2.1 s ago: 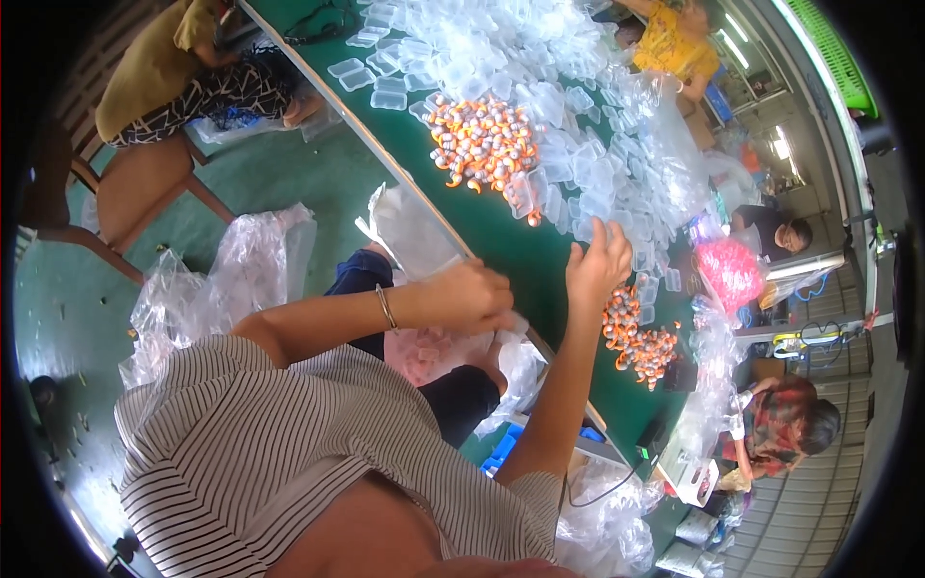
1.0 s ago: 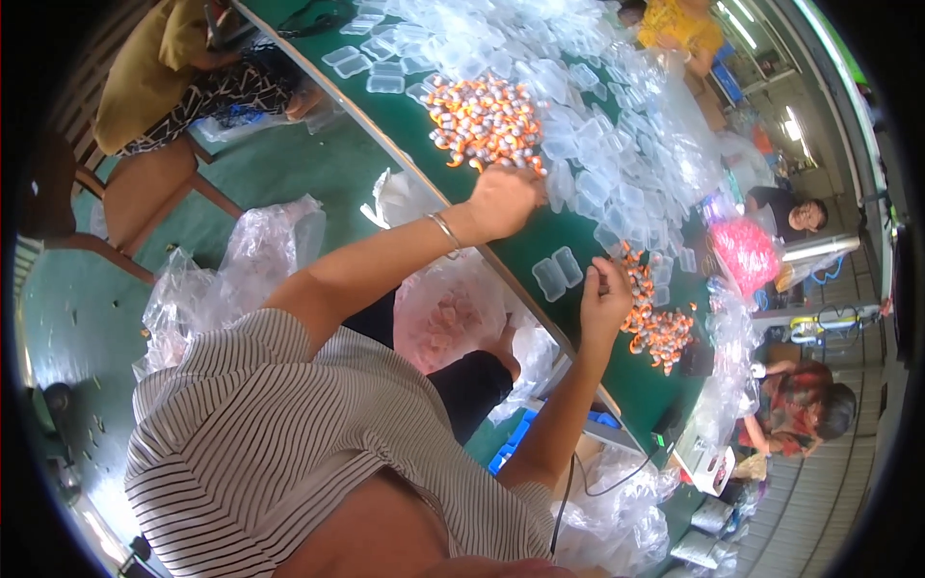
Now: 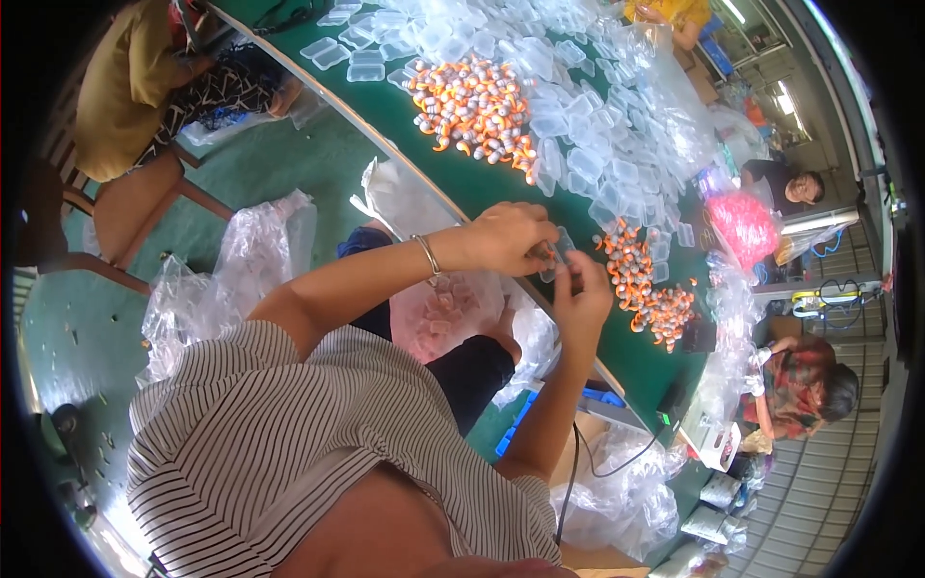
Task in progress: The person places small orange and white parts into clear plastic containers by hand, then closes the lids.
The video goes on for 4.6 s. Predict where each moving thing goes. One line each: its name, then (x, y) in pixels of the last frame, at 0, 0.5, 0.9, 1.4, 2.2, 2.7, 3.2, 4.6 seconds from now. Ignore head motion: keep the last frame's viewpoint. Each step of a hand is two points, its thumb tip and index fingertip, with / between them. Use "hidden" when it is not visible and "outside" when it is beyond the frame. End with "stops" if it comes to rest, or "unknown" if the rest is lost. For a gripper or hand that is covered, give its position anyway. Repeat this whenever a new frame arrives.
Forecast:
clear hinged plastic container: (556, 256) (551, 266) (527, 249) hidden hidden hidden hidden hidden
clear hinged plastic container: hidden hidden hidden (567, 193) (551, 251) (551, 251) (551, 251) (554, 263)
small orange and white part: hidden hidden hidden hidden hidden (537, 215) (543, 237) hidden
left hand: (538, 263)/(550, 245) (536, 269)/(553, 242) (528, 250)/(519, 238) (519, 199)/(521, 185) (519, 205)/(521, 198) (530, 216)/(535, 211) (535, 239)/(539, 233) (541, 267)/(546, 243)
right hand: (552, 269)/(563, 254) (554, 273)/(566, 255) (530, 249)/(533, 236) (573, 211)/(577, 207) (587, 246)/(597, 239) (598, 227)/(607, 233) (597, 220)/(609, 230) (557, 272)/(564, 253)

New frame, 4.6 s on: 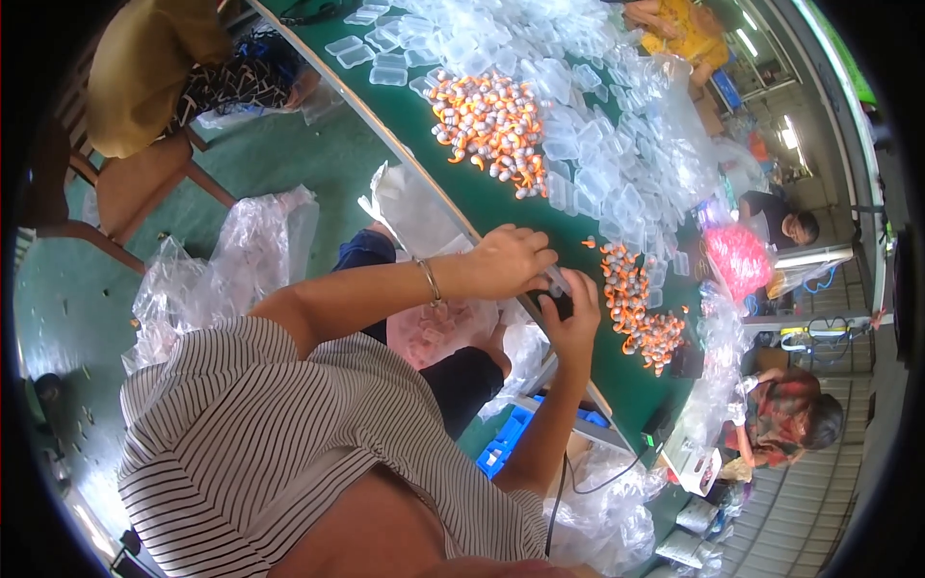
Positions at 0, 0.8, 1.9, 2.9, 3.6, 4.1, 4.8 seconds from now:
clear hinged plastic container: hidden (572, 193) (563, 276) (562, 291) hidden hidden hidden
clear hinged plastic container: hidden hidden (549, 228) (549, 228) (546, 244) (547, 254) (552, 257)
small orange and white part: hidden hidden hidden hidden hidden (533, 213) (537, 259)
small orange and white part: hidden hidden hidden hidden hidden (601, 251) (549, 273)
left hand: (540, 285)/(546, 262) (521, 228)/(519, 215) (534, 245)/(542, 236) (550, 293)/(551, 274) (526, 200)/(533, 193) (525, 218)/(538, 211) (526, 270)/(541, 250)
right hand: (555, 290)/(563, 273) (577, 203)/(586, 190) (592, 251)/(595, 246) (558, 292)/(564, 280) (542, 266)/(545, 265) (607, 246)/(614, 244) (563, 264)/(569, 263)

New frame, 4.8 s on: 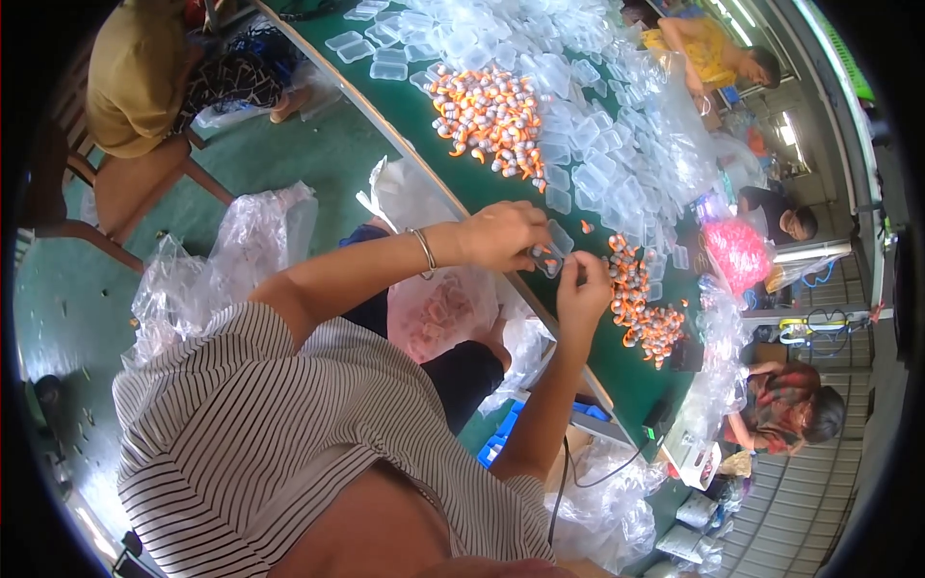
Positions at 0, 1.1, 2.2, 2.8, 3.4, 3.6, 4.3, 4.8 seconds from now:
clear hinged plastic container: (554, 250) (528, 253) hidden hidden hidden hidden hidden hidden
clear hinged plastic container: hidden (559, 190) (559, 190) (556, 237) (554, 255) (558, 258) hidden hidden
small orange and white part: (587, 227) (587, 227) (593, 232) (559, 252) hidden hidden hidden hidden
left hand: (528, 263)/(543, 243) (522, 250)/(509, 240) (545, 225)/(548, 220) (536, 258)/(546, 236) (538, 260)/(553, 235) (551, 263)/(542, 247) (509, 229)/(509, 210) (498, 208)/(502, 202)
right hand: (565, 257)/(571, 256) (553, 223)/(544, 215) (589, 230)/(594, 226) (570, 244)/(577, 222) (550, 268)/(562, 249) (552, 261)/(562, 246) (575, 195)/(592, 179) (575, 194)/(599, 175)

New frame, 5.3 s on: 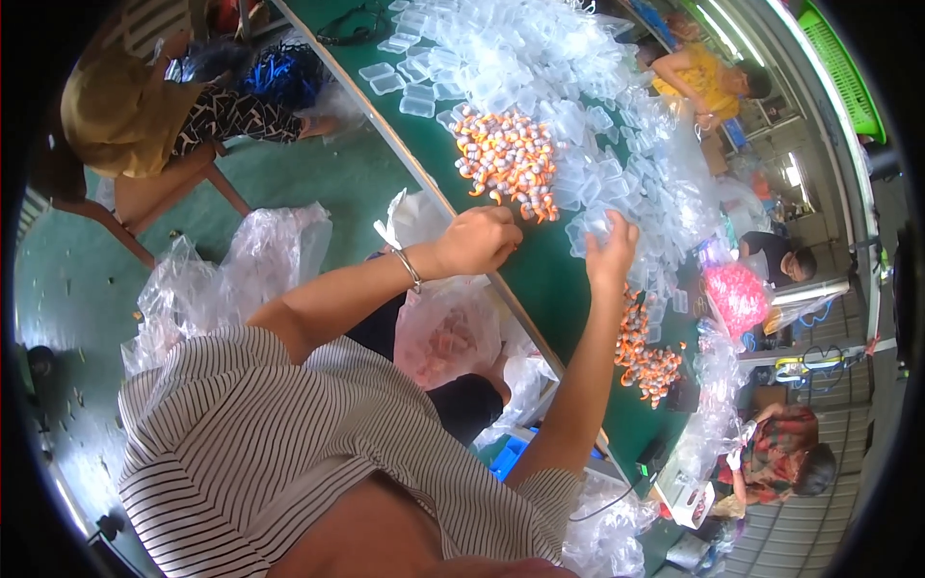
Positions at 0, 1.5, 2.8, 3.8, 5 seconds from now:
clear hinged plastic container: (587, 231) (548, 275) (547, 272) (551, 282) hidden
left hand: (508, 248)/(514, 243) (533, 280)/(536, 276) (529, 295)/(544, 269) (537, 295)/(548, 264) (527, 223)/(532, 204)
right hand: (589, 232)/(607, 213) (611, 280)/(613, 277) (550, 286)/(554, 281) (552, 290)/(560, 273) (559, 290)/(563, 283)

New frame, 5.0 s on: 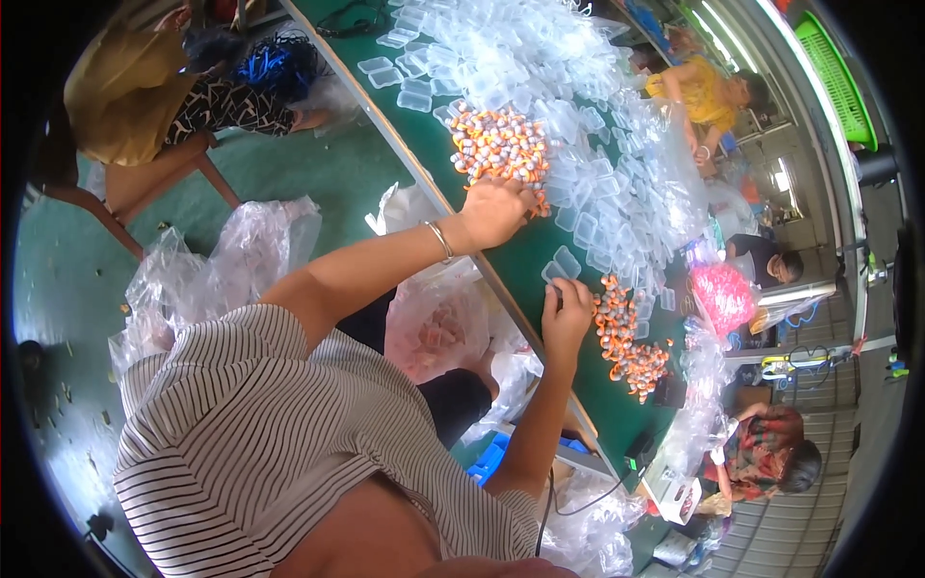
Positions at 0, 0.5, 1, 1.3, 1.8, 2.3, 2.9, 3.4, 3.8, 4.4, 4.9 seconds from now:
clear hinged plastic container: (561, 269) (549, 275) (549, 275) (549, 275) (554, 280) (554, 287) (546, 289) hidden hidden hidden hidden
clear hinged plastic container: hidden hidden hidden hidden hidden hidden hidden (571, 228) (544, 262) (543, 271) (543, 271)
small orange and white part: hidden (530, 215) (540, 254) (542, 264) (547, 281) hidden hidden hidden hidden hidden hidden
small orange and white part: hidden hidden hidden (577, 281) (553, 290) hidden hidden hidden hidden hidden hidden
left hand: (522, 219)/(527, 201) (518, 243)/(520, 241) (530, 253)/(537, 248) (539, 276)/(546, 272) (540, 293)/(553, 271) (540, 295)/(556, 268) (547, 286)/(538, 272) (523, 325)/(519, 310) (524, 232)/(534, 224) (524, 236)/(526, 234) (525, 243)/(533, 236)
right hand: (551, 287)/(556, 280) (607, 276)/(614, 275) (606, 282)/(608, 283) (579, 284)/(583, 282) (567, 269)/(571, 256) (562, 293)/(569, 280) (556, 286)/(554, 281) (571, 245)/(577, 230) (534, 278)/(543, 265) (591, 295)/(598, 290) (568, 289)/(570, 273)

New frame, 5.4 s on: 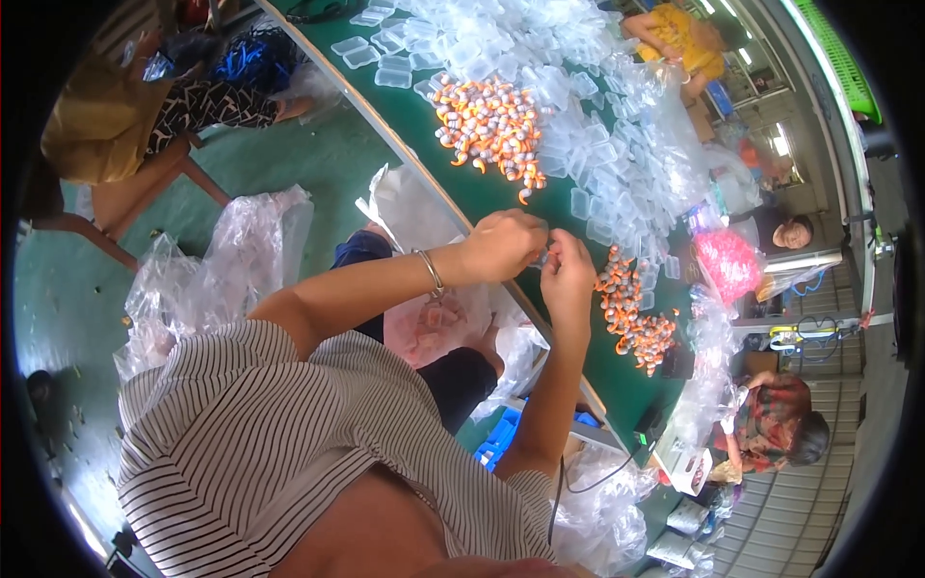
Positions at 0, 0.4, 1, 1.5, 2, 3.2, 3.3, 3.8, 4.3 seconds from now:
clear hinged plastic container: (539, 251) (536, 246) (543, 260) (536, 284) hidden hidden hidden hidden hidden
clear hinged plastic container: hidden hidden hidden hidden (603, 237) (539, 248) stops
small orange and white part: (526, 239) (526, 257) hidden hidden hidden hidden hidden hidden hidden
left hand: (532, 254)/(538, 246) (523, 271)/(533, 241) (526, 265)/(536, 241) (529, 281)/(519, 269) (523, 204)/(532, 187) (523, 245)/(526, 237) (527, 248)/(532, 240) (527, 251)/(533, 234) (520, 264)/(535, 235)
right hand: (555, 255)/(557, 229) (561, 240)/(555, 215) (536, 268)/(546, 249) (577, 229)/(593, 218) (614, 246)/(621, 238) (566, 266)/(573, 260) (553, 260)/(559, 253) (561, 243)/(565, 227) (541, 236)/(548, 218)

